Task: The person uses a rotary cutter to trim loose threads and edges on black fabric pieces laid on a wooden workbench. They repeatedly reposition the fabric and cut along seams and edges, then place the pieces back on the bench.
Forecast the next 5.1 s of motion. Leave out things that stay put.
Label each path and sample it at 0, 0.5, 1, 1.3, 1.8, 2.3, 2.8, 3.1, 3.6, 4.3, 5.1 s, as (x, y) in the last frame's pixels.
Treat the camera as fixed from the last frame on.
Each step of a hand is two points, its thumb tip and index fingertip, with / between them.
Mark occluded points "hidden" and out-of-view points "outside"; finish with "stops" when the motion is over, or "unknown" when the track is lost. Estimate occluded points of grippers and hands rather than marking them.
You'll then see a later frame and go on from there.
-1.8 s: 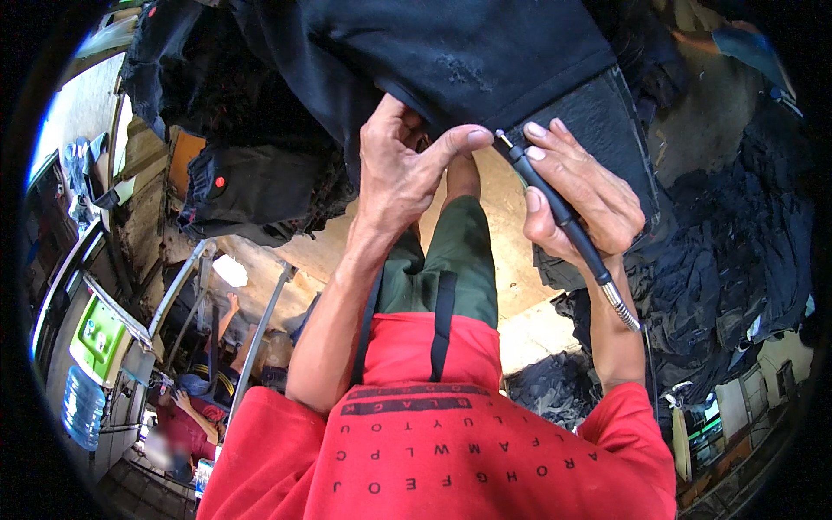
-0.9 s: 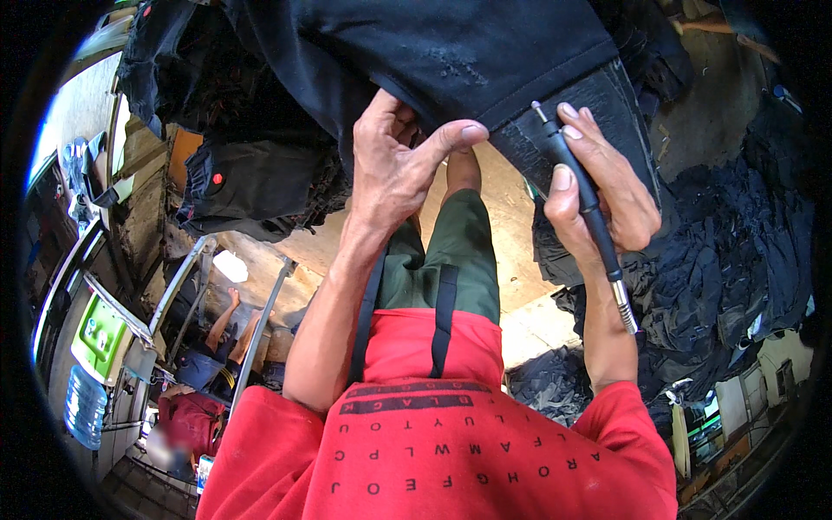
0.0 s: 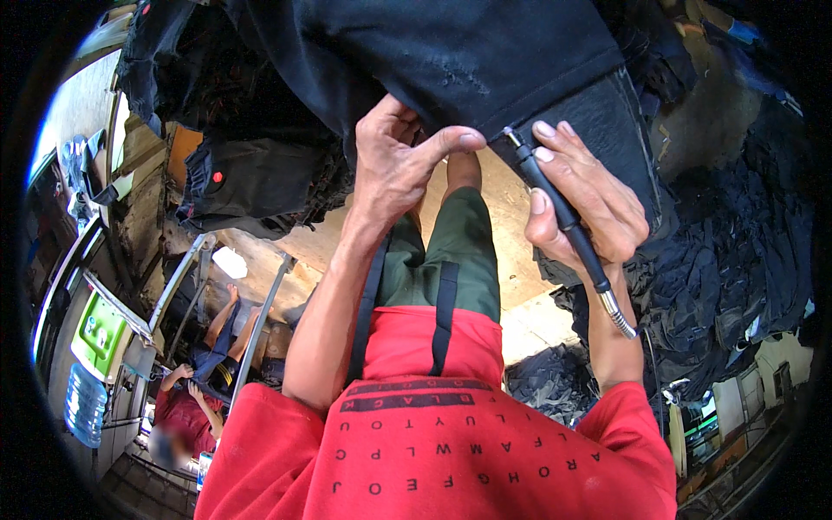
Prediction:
black rotary tool: (564, 216) (580, 208) (574, 213) (580, 209) (591, 204) (604, 198) (614, 190) (619, 186) (625, 186) (604, 197) (577, 212)
left hand: (477, 139)/(456, 102) (462, 123)/(455, 104) (464, 122)/(456, 105) (462, 123)/(454, 106) (460, 122)/(452, 104) (459, 120)/(450, 102) (451, 121)/(445, 107) (450, 121)/(444, 104) (453, 121)/(444, 104) (458, 122)/(450, 104) (463, 124)/(453, 100)
right hand: (540, 181)/(542, 148) (558, 171)/(559, 138) (546, 178)/(546, 149) (552, 173)/(555, 142) (569, 169)/(574, 133) (583, 162)/(591, 128) (596, 154)/(604, 117) (603, 148)/(614, 114) (608, 147)/(619, 113) (589, 167)/(589, 124) (549, 178)/(549, 147)

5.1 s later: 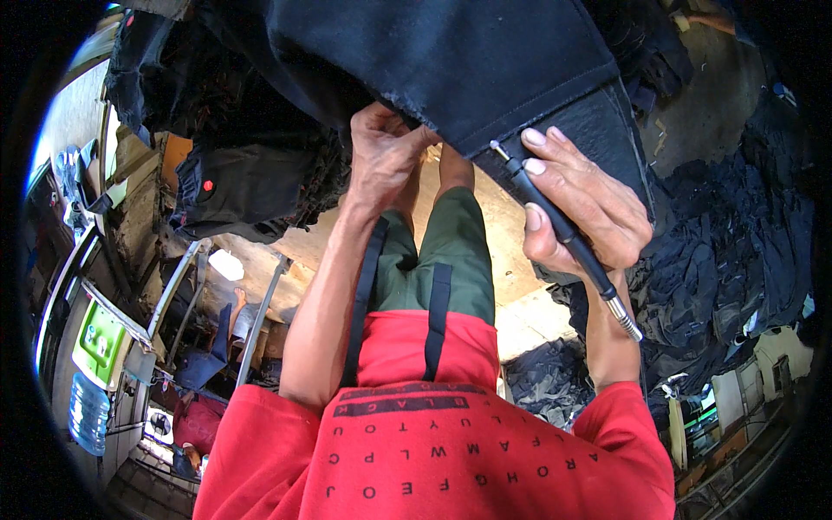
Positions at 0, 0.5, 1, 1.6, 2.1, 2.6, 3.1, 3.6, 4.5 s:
black rotary tool: (563, 227) (595, 212) (600, 207) (604, 208) (620, 195) (698, 177) (639, 122) (656, 143) (765, 222)
black denim shorts: (429, 58) (429, 57) (426, 57) (422, 58) (421, 59) outside outside outside (562, 30)
left hand: (448, 130)/(437, 105) (446, 128)/(437, 106) (441, 126)/(434, 108) (441, 127)/(434, 107) (436, 125)/(431, 115) (345, 147)/(304, 107) outside outside outside
right hand: (534, 191)/(533, 159) (572, 175)/(576, 140) (585, 172)/(586, 127) (588, 170)/(590, 127) (602, 160)/(612, 124) (718, 138)/(684, 96) (594, 60)/(623, 43) (615, 94)/(635, 76) (756, 173)/(781, 171)

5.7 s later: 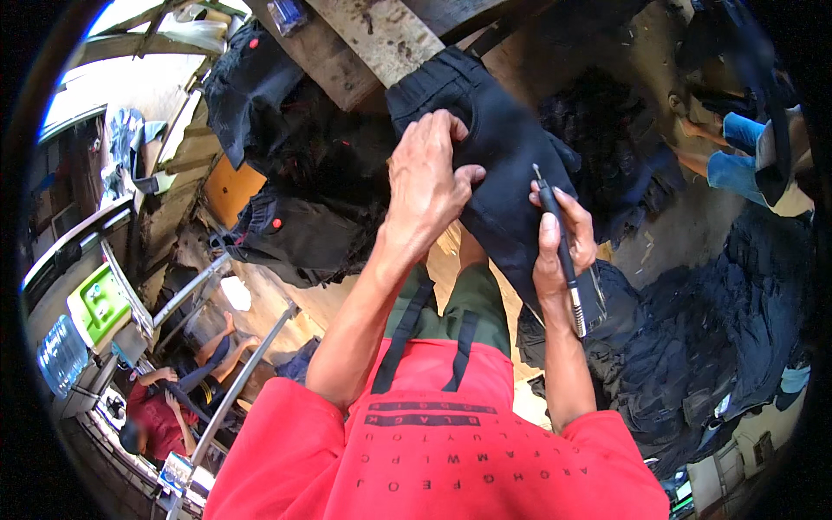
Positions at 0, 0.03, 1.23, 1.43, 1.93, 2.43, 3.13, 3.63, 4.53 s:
black rotary tool: (559, 234) (554, 230) (504, 193) (505, 189) (506, 184) (510, 178) (513, 174) (514, 172) (511, 185)
black denim shorts: (491, 162) (490, 161) (492, 138) (493, 138) (494, 135) (492, 138) (493, 139) (490, 145) (501, 140)
left hand: (476, 165)/(455, 126) (475, 165)/(455, 126) (456, 164)/(436, 107) (462, 165)/(433, 107) (464, 164)/(429, 110) (467, 165)/(425, 107) stops
right hand: (547, 209)/(553, 183) (543, 208)/(551, 181) (489, 176)/(484, 151) (490, 174)/(485, 148) (493, 170)/(489, 144) (498, 163)/(495, 138) (496, 164)/(499, 135) (495, 162)/(501, 133) (496, 170)/(492, 144)

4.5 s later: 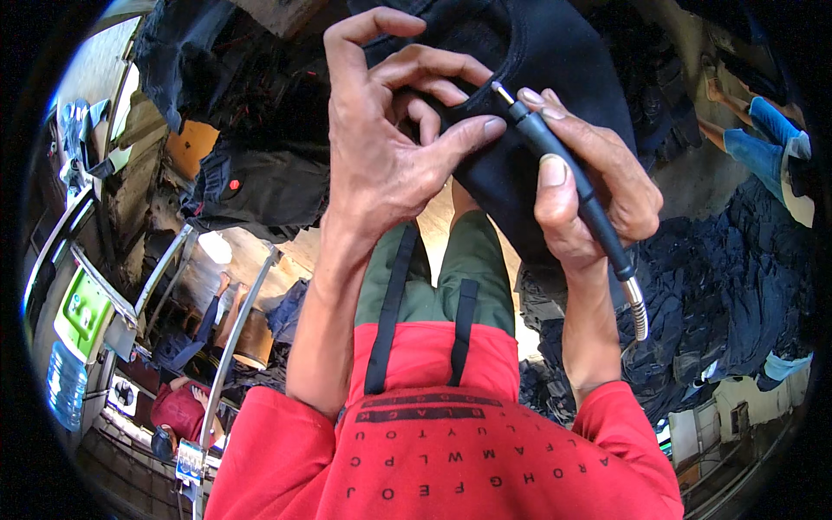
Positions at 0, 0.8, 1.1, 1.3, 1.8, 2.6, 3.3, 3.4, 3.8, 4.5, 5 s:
black rotary tool: (580, 186) (565, 194) (636, 253) (587, 283) (555, 261) (638, 233) (662, 272) (637, 268) (495, 206) (497, 207) (510, 222)
black denim shorts: (539, 84) (542, 82) (516, 88) (516, 88) (553, 113) (535, 100) (516, 115) (507, 106) (513, 74) (504, 80) (508, 91)
left hand: (498, 129)/(414, 24) (479, 122)/(412, 23) (467, 117)/outside (509, 91)/outside (551, 124)/(553, 88) (454, 65)/(412, 24) (442, 68)/(410, 18) (443, 63)/(410, 23) (454, 64)/(427, 21) (460, 59)/(423, 37) (463, 64)/(428, 34)
right hand: (556, 152)/(552, 105) (536, 165)/(525, 121) (604, 220)/(613, 193) (556, 269)/(585, 243) (540, 234)/(572, 230) (619, 183)/(658, 176) (647, 231)/(666, 221) (609, 241)/(621, 210) (478, 170)/(477, 138) (473, 167)/(475, 133) (486, 183)/(491, 149)

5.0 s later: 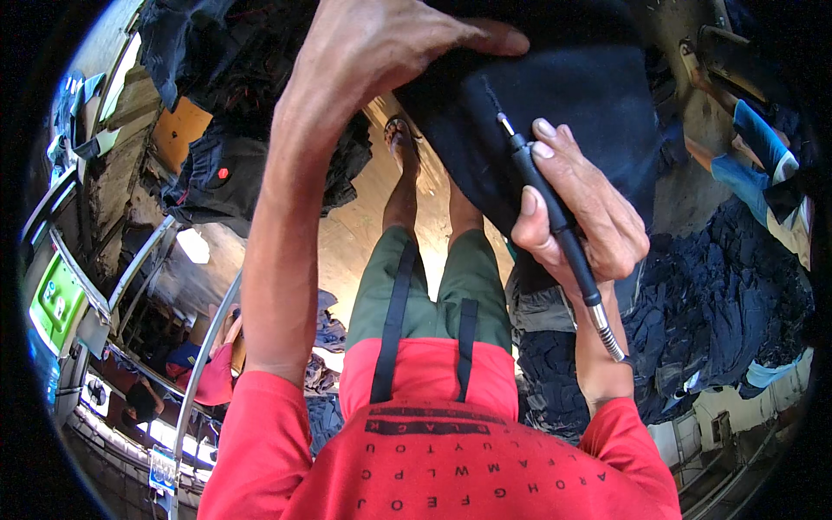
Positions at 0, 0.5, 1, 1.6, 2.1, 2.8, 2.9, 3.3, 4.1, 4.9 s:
black rotary tool: (556, 212) (560, 200) (565, 220) (571, 213) (577, 234) (596, 237) (587, 227) (589, 232) (603, 255) (593, 233)
black denim shorts: (539, 91) (534, 94) (537, 99) (535, 102) (539, 111) (540, 97) (535, 97) (535, 105) (538, 112) (535, 113)
left hand: (521, 52)/(485, 19) (527, 46)/(494, 13) (527, 46)/(489, 17) (530, 45)/(493, 16) (546, 46)/outside outside outside outside stops
right hand: (531, 173)/(544, 136) (534, 160)/(545, 126) (543, 183)/(554, 151) (551, 174)/(562, 140) (563, 203)/(576, 171) (575, 202)/(586, 174) (564, 190)/(572, 161) (569, 200)/(576, 172) (586, 222)/(598, 193) (577, 202)/(587, 169)

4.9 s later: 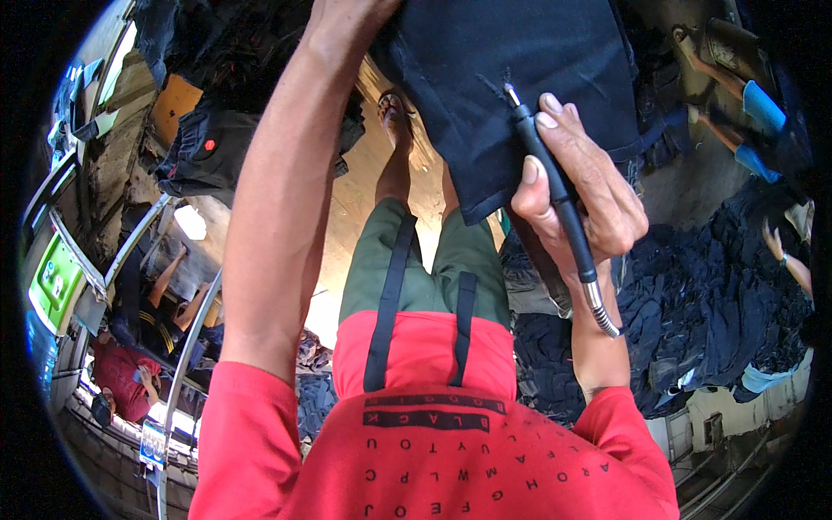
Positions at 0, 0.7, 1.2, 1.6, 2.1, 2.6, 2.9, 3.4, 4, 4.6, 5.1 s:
black rotary tool: (556, 186) (546, 203) (581, 233) (608, 253) (553, 286) (553, 283) (560, 281) (560, 279) (580, 276) (571, 274) (586, 269)
black denim shorts: (507, 71) (508, 75) (517, 65) (502, 62) (511, 112) (516, 122) (515, 124) (513, 124) (504, 110) (499, 108) (493, 107)
right hand: (538, 151)/(546, 113) (526, 167)/(537, 134) (555, 204)/(573, 171) (598, 228)/(610, 200) (546, 260)/(551, 236) (543, 254)/(554, 232) (551, 250)/(564, 232) (550, 250)/(564, 231) (572, 247)/(587, 227) (561, 248)/(574, 226) (578, 240)/(595, 221)

